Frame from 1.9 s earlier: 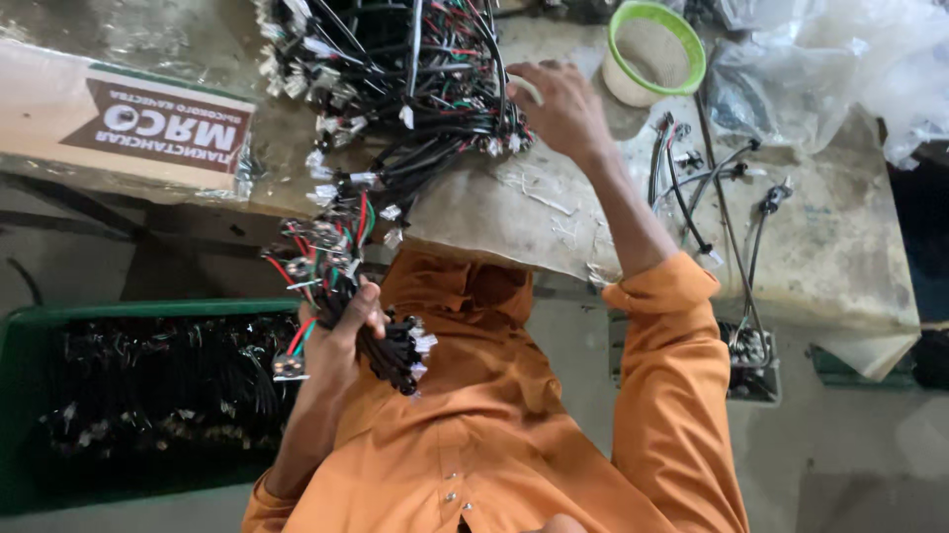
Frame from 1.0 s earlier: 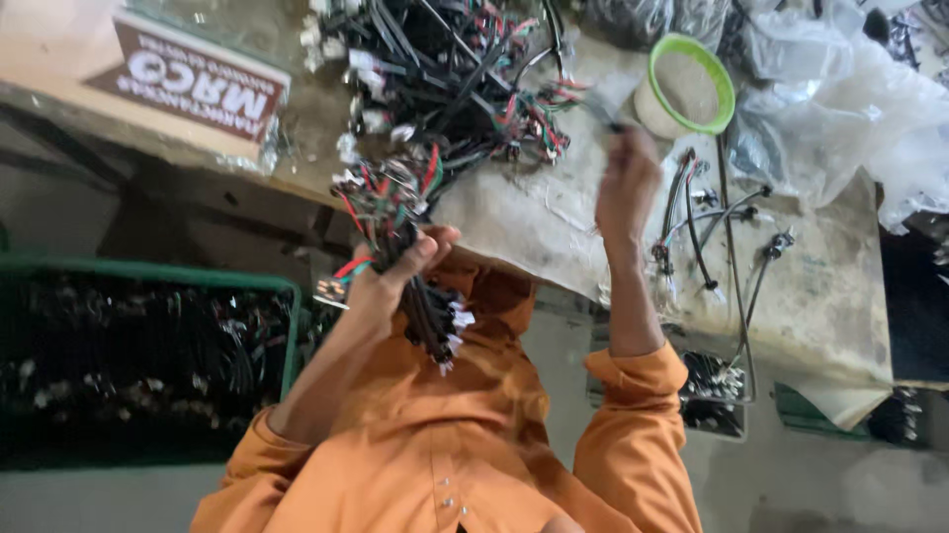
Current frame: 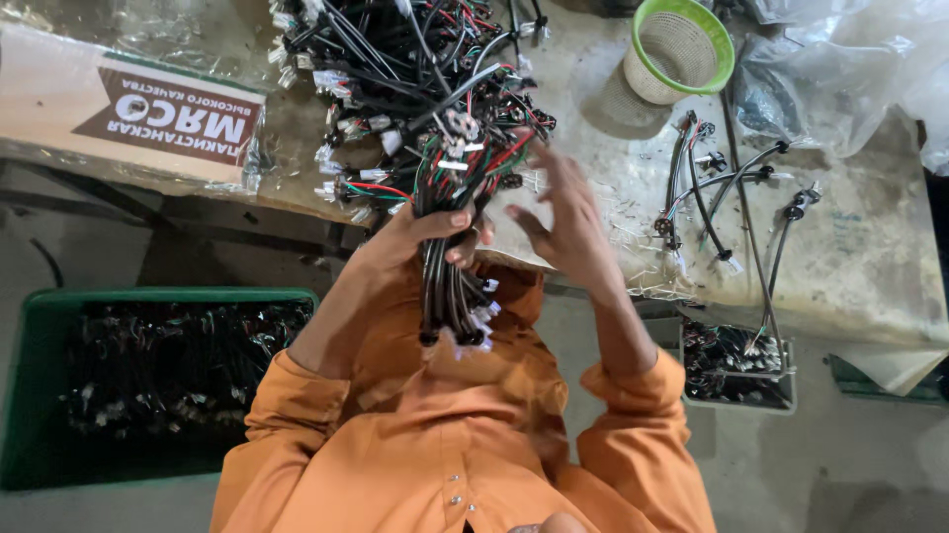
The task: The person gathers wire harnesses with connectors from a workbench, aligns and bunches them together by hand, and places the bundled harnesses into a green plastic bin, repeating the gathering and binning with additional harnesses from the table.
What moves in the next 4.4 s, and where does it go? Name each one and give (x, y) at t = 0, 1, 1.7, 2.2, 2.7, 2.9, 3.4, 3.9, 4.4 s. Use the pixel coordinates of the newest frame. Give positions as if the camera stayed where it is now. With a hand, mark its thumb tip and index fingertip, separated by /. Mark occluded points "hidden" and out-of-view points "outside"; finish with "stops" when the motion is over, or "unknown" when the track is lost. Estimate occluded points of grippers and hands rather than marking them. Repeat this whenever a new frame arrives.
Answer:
bundle of black wire harnesses: (452, 230) (438, 234) (466, 229) (459, 244) (424, 262) (435, 269) (420, 281) (412, 286) (398, 299)
left hand: (461, 218)/(469, 215) (471, 228)/(461, 230) (491, 226)/(491, 229) (489, 261)/(483, 249) (447, 260)/(440, 254) (462, 295)/(456, 281) (437, 301)/(432, 291) (423, 307)/(422, 302) (411, 336)/(406, 325)
right hand: (514, 208)/(532, 144) (518, 203)/(519, 199) (514, 209)/(521, 197) (517, 229)/(526, 223) (560, 209)/(578, 180) (540, 250)/(524, 221) (510, 275)/(505, 252) (498, 311)/(510, 296) (505, 265)/(475, 256)

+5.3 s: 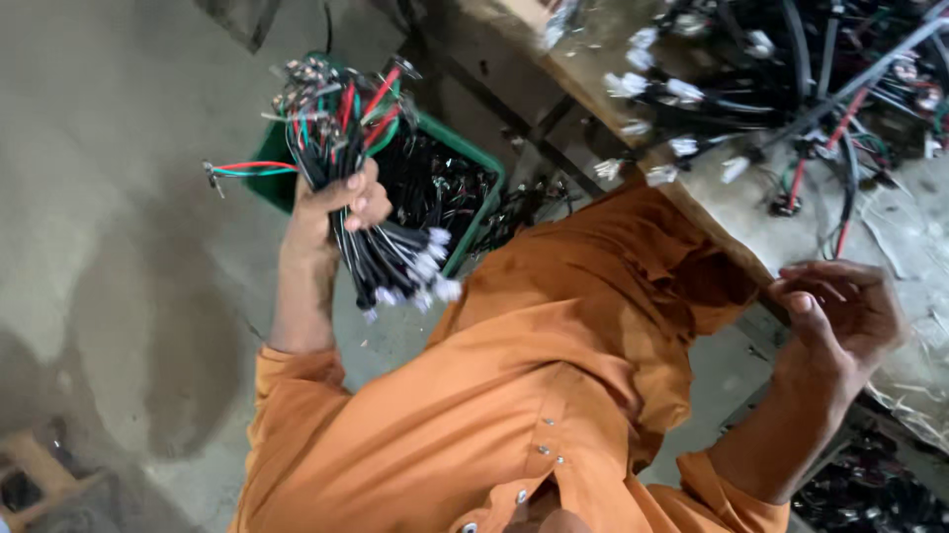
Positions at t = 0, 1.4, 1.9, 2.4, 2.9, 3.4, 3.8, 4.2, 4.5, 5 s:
bundle of black wire harnesses: (344, 185) (321, 198) (345, 165) hidden hidden hidden hidden hidden hidden hidden
bundle of black wire harnesses: (801, 81) (801, 81) (801, 81) (801, 81) (801, 81) (801, 81) (801, 81) outside outside outside
left hand: (355, 186)/(359, 171) (347, 174)/(340, 179) (363, 126)/(346, 116) (616, 180)/(617, 140) (695, 111)/(747, 1) (673, 144)/(748, 34) (651, 44)/outside (654, 97)/outside (658, 120)/(670, 31) (660, 131)/(672, 63)
right hand: (792, 292)/(812, 281) (649, 272)/(648, 259) (652, 299)/(657, 287) (800, 333)/(822, 328) (829, 336)/(853, 336) (868, 147)/(847, 97) (888, 69)/outside (751, 83)/outside (764, 62)/outside (774, 30)/outside

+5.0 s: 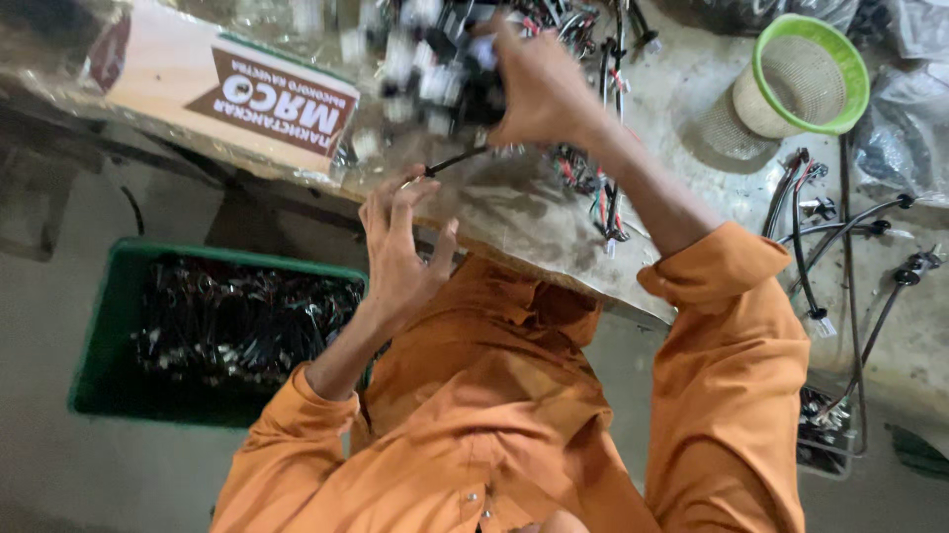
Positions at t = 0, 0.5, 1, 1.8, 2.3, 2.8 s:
bundle of black wire harnesses: (474, 71) (473, 99) (459, 109) (527, 42) (507, 61) (503, 56)
left hand: (452, 225)/(433, 180) (420, 163)/(421, 151) (406, 153)/(400, 136) (587, 72)/outside (559, 51)/(550, 19) (554, 50)/(549, 13)
right hand: (497, 129)/(487, 28) (506, 144)/(489, 51) (480, 158)/(460, 57) (536, 32)/(549, 3) (579, 94)/(576, 54) unknown

